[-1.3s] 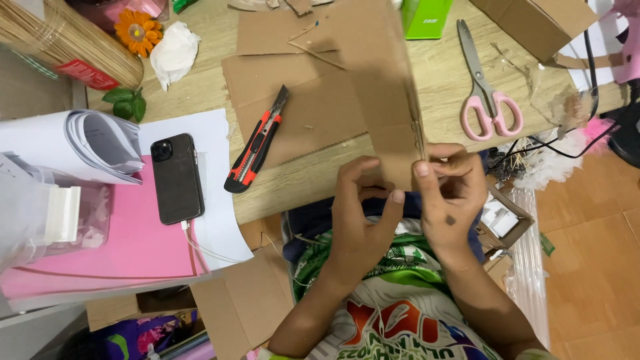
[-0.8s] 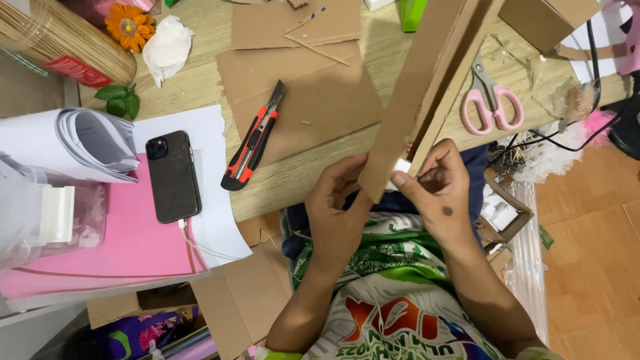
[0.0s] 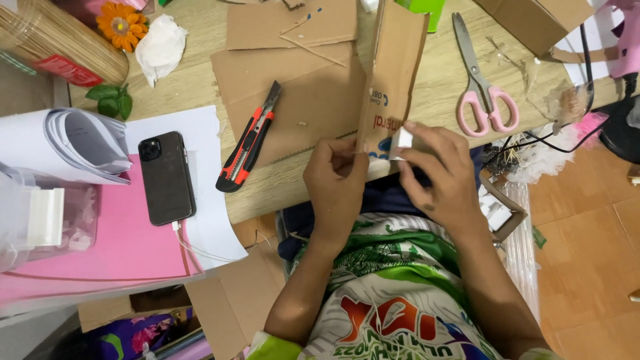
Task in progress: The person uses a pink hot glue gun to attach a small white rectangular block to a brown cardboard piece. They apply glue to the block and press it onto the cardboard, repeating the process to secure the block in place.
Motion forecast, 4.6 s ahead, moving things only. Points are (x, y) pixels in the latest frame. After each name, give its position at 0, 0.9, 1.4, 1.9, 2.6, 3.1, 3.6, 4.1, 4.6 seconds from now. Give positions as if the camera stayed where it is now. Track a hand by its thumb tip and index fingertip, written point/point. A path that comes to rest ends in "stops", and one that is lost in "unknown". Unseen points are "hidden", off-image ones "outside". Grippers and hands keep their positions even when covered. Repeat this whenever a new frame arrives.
folded printed cardboard piece: (393, 80) (359, 79) (352, 81) (357, 81) (357, 81) (342, 94) (350, 101) stops
small white rectangular block: (402, 141) (395, 124) (384, 131) (384, 131) (384, 131) (359, 157) stops
pink hot glue gun: (628, 45) (628, 45) hidden hidden (323, 233) (302, 198) (333, 198) stops
left hand: (360, 149)/(353, 145) (363, 144)/(347, 114) (345, 152)/(320, 126) (377, 171)/(380, 159) (357, 252)/(369, 184) (321, 205)/(328, 205) (343, 205)/(337, 202) (342, 210)/(337, 216) (341, 208)/(335, 211)
right hand: (396, 159)/(389, 148) (412, 138)/(412, 118) unknown

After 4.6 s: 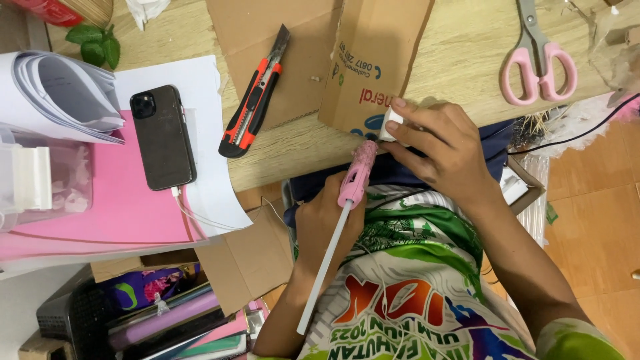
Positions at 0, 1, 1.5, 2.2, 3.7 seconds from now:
folded printed cardboard piece: (378, 55) (376, 56) (375, 58) (374, 57) (344, 74)
small white rectangular block: (390, 124) (389, 123) (391, 124) (390, 124) (426, 97)
pink hot glue gun: (357, 175) (349, 171) (345, 167) (337, 164) (366, 152)
left hand: (358, 182)/(351, 184) (353, 180)/(346, 187) (350, 179)/(340, 190) (344, 176)/(334, 189) (384, 164)/(393, 134)
right hand: (384, 136)/(385, 125) (383, 137)/(384, 125) (383, 135)/(383, 125) (383, 136)/(383, 125) (381, 169)/(427, 103)

